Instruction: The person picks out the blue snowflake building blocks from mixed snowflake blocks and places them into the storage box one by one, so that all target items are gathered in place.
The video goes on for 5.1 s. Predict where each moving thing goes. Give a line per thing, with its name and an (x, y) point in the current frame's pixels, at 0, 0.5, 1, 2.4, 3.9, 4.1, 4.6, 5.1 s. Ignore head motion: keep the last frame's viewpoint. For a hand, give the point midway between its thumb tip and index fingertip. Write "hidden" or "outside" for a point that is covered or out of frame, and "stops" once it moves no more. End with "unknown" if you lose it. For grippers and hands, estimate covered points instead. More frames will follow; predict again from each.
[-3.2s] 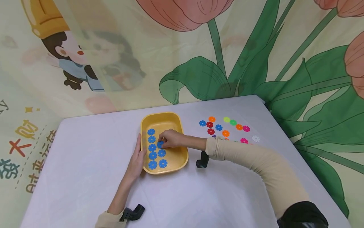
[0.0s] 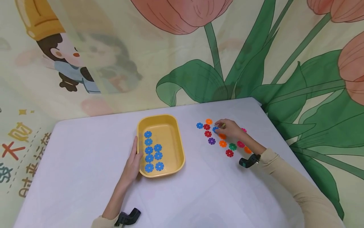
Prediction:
blue snowflake block: (216, 130) (216, 130) (216, 130) (192, 125) (157, 138) stops
right hand: (214, 128) (214, 130) (214, 129) (191, 125) (154, 138) stops

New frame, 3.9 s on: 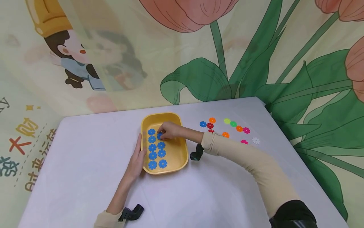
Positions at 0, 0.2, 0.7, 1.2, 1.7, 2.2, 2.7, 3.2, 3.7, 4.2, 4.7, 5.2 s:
blue snowflake block: (203, 124) (203, 124) (203, 124) (203, 124) (203, 124) (203, 123) (203, 122) (203, 123) (203, 123) (195, 120) (181, 120) (169, 125)
right hand: (157, 136) (157, 137) (158, 138) (157, 137) (170, 132) (194, 127) (199, 121) (201, 124) (201, 124) (194, 119) (180, 120) (167, 126)

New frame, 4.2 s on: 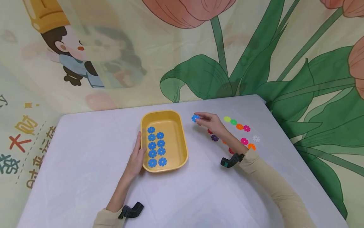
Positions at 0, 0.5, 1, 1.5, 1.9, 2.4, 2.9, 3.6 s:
blue snowflake block: (195, 118) (181, 118) (168, 123) (160, 128) stops
right hand: (194, 117) (180, 118) (167, 124) (157, 127) (158, 127) (158, 128) (160, 130) (158, 119)

